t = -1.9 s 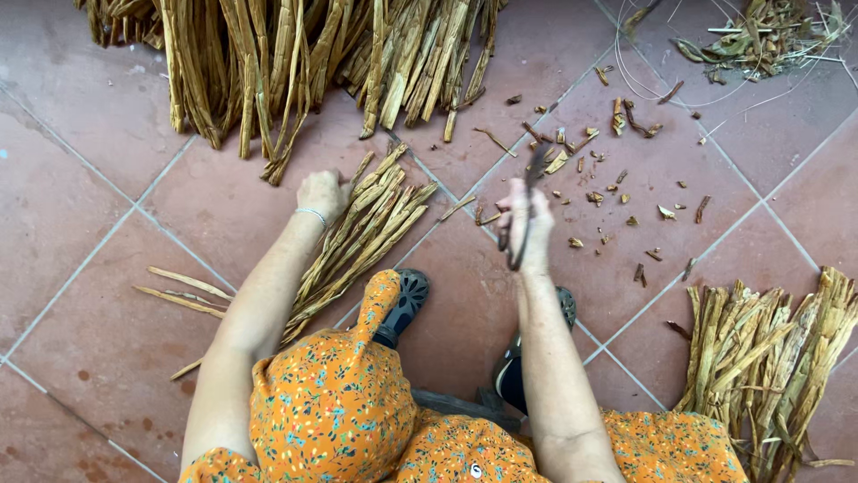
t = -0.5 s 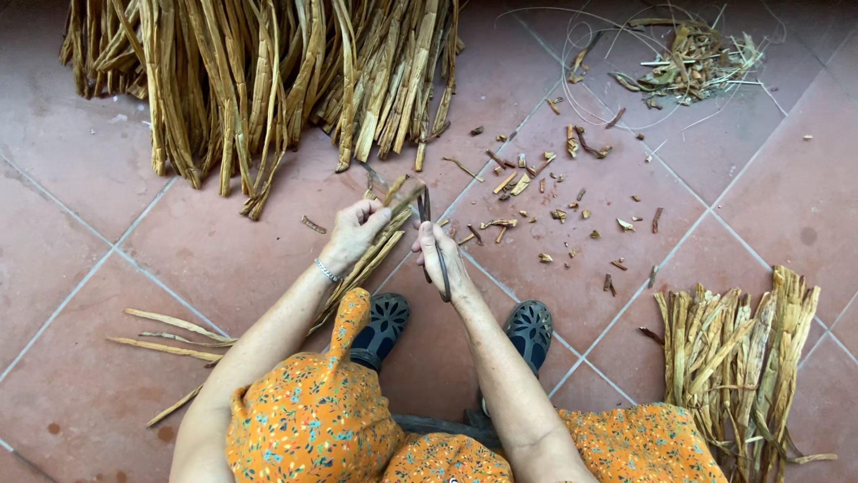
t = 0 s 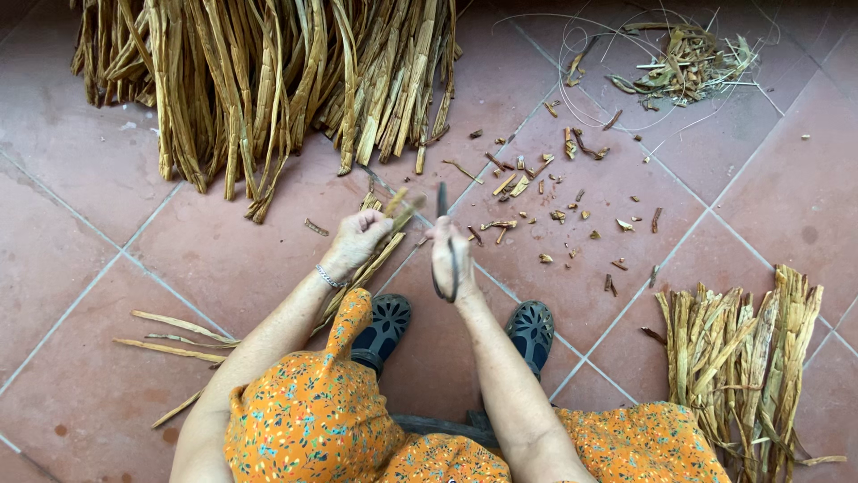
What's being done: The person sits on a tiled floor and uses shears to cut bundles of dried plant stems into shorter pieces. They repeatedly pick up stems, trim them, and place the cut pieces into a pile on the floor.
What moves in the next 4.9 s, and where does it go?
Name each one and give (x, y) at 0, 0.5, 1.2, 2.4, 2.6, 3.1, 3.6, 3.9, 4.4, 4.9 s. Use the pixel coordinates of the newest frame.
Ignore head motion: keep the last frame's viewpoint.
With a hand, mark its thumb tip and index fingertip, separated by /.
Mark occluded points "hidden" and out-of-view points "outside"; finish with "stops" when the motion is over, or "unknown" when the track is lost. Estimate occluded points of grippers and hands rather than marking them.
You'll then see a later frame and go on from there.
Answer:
black metal shears: (444, 237) (462, 239) (431, 243) (505, 217) (490, 224) (436, 241) (441, 239) (438, 240) (442, 238) (531, 225)
bunch of dried plant stems: (351, 260) (333, 265) (349, 265) (333, 273) (332, 278) (346, 261) (364, 267) (365, 268) (363, 268) (248, 236)
left hand: (389, 219)/(389, 224) (362, 218)/(348, 215) (392, 231)/(392, 227) (364, 247)/(349, 235) (363, 254)/(348, 243) (378, 212)/(380, 210) (406, 226)/(406, 227) (407, 224)/(407, 225) (403, 226)/(403, 225) (318, 208)/(315, 193)
right hand: (447, 214)/(428, 229) (466, 212)/(442, 225) (418, 226)/(415, 226) (524, 199)/(491, 203) (502, 201)/(474, 207) (425, 226)/(420, 218) (433, 226)/(428, 228) (435, 227)/(423, 236) (444, 224)/(425, 234) (558, 205)/(515, 209)

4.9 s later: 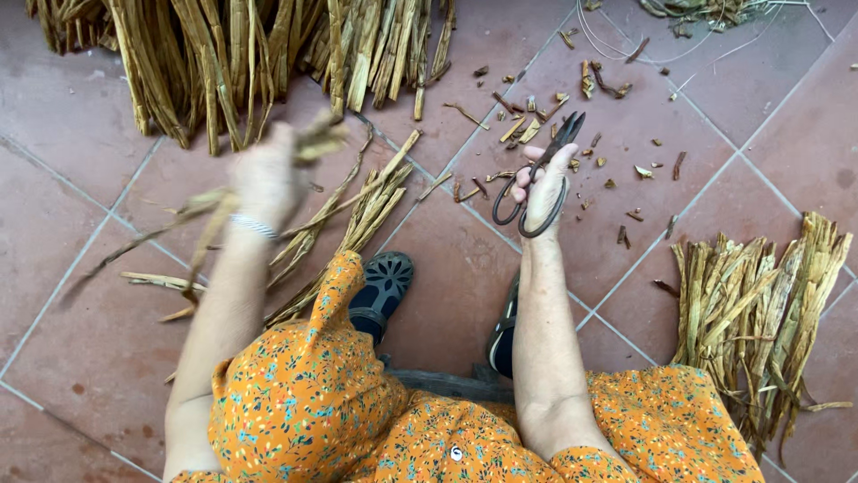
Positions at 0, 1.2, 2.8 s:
black metal shears: (542, 172) (451, 196) (474, 189)
bunch of dried plant stems: (235, 190) (353, 222) (311, 233)
left hand: (309, 158)/(303, 141) (416, 175)/(420, 170) (376, 147)/(370, 141)
right hand: (573, 147)/(524, 154) (439, 177)/(440, 177) (475, 165)/(455, 177)

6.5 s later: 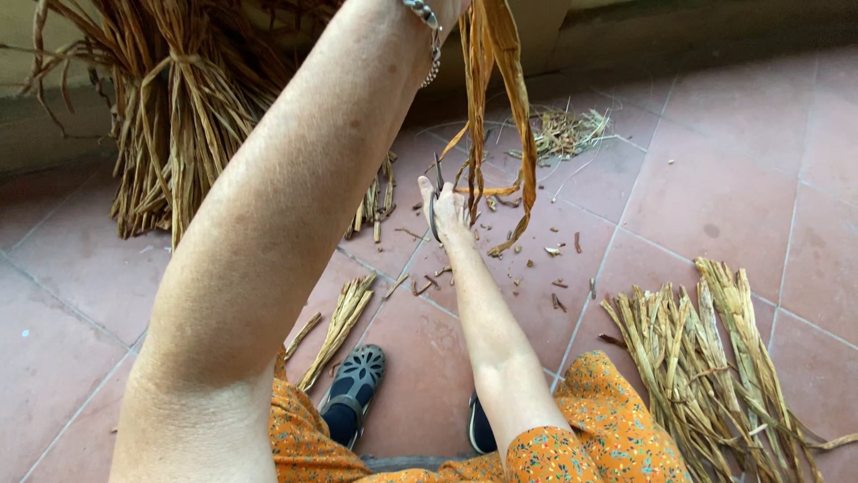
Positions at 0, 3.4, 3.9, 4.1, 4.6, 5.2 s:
black metal shears: (437, 199) (444, 262) (418, 252) (424, 259) (487, 193) (458, 182)
bunch of dried plant stems: (493, 74) hidden hidden hidden (381, 110) (431, 141)
right hand: (419, 177)/(439, 193) (472, 248)/(425, 247) (454, 235)/(397, 234) (455, 239)/(408, 246) (456, 190)/(468, 166) (439, 194)/(451, 156)

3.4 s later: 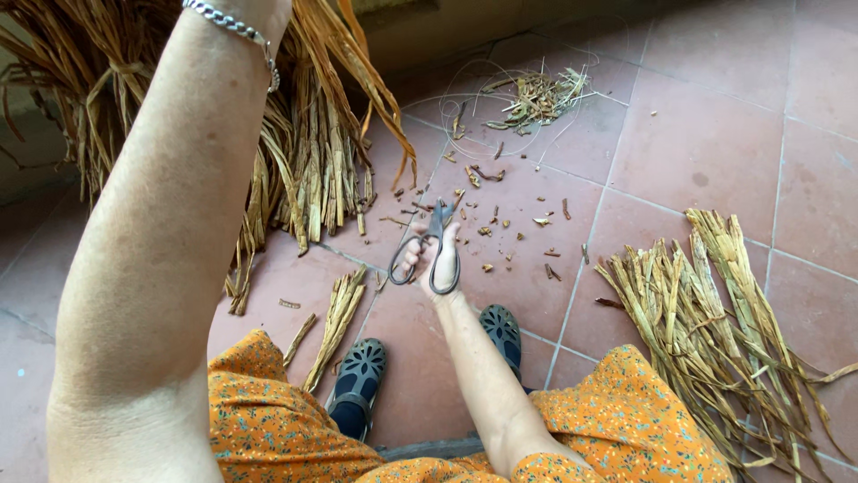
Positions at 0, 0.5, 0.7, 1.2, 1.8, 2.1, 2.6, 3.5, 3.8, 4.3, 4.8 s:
black metal shears: (430, 241) (401, 235) (409, 241) (461, 166) (427, 158) (445, 137) (777, 272) (621, 394) (644, 375) (694, 395) (697, 353)
bunch of dried plant stems: hidden hidden hidden (336, 92) (392, 118) (410, 107) (782, 284) (670, 392) (680, 362) (693, 369) (680, 362)
right hand: (457, 223)/(410, 228) (435, 213)/(378, 219) (438, 217)/(391, 230) (428, 167)/(438, 139) (407, 173)/(417, 131) (424, 157)/(432, 126) (783, 284)/(786, 266) (605, 401)/(616, 387) (621, 366)/(647, 358) (683, 363)/(682, 367) (696, 361)/(713, 360)

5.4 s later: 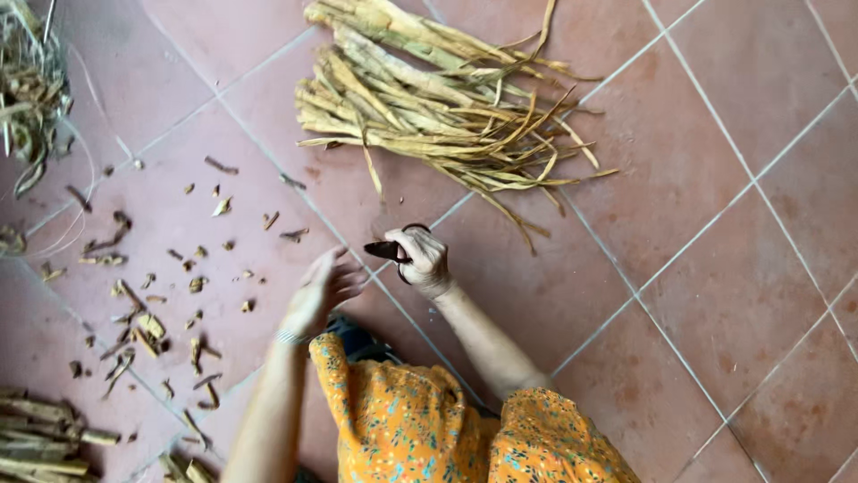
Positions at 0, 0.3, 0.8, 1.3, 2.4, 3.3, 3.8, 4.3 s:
black metal shears: (395, 251) (416, 257) (389, 250) (379, 241) (222, 263) (195, 387) (190, 391) (207, 354)
small bunch of dried plant stems: (185, 471) (185, 471) (185, 471) (185, 471) (185, 471) outside outside (227, 474)
left hand: (330, 256)/(348, 249) (364, 248)/(362, 236) (343, 249)/(326, 212) (351, 263)/(336, 226) (210, 443)/(207, 444) (189, 417)/(187, 415) (208, 409)/(206, 407) (242, 406)/(227, 415)
right hand: (394, 240)/(390, 234) (387, 255)/(395, 237) (380, 221)/(365, 247) (359, 213)/(354, 241) (227, 294)/(206, 256) (157, 406)/(186, 398) (146, 399)/(183, 397) (162, 357)/(193, 363)

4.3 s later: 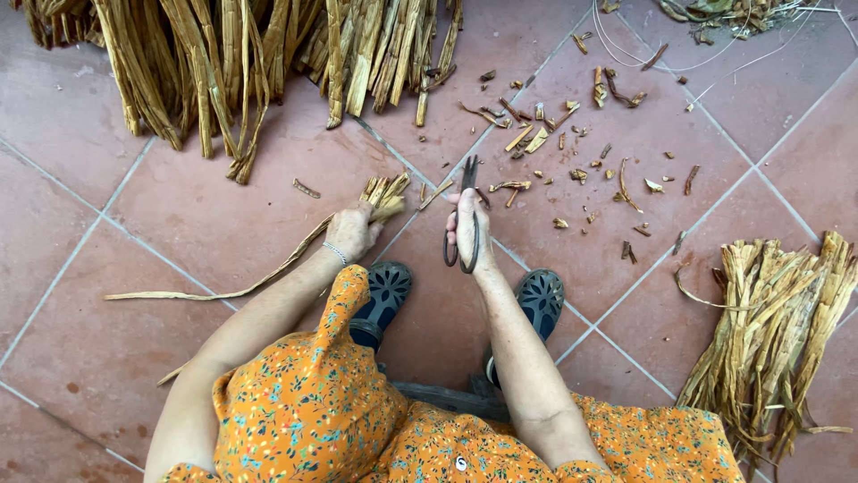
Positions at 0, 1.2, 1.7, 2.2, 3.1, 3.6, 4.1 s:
black metal shears: (465, 212) (437, 218) (459, 213) (443, 219) (436, 223) (483, 208) (475, 212)
small bunch of dried plant stems: (342, 244) (346, 241) (344, 246) (359, 237) (365, 235) (342, 244) (325, 247)
left hand: (385, 223)/(372, 208) (383, 194)/(387, 195) (390, 202)/(371, 192) (407, 193)/(407, 190) (412, 199)/(411, 204) (399, 205)/(384, 189) (358, 190)/(340, 177)
right hand: (467, 180)/(445, 191) (424, 195)/(414, 198) (454, 182)/(437, 191) (429, 195)/(427, 208) (426, 200)/(428, 210) (501, 170)/(464, 185) (486, 177)/(455, 194)

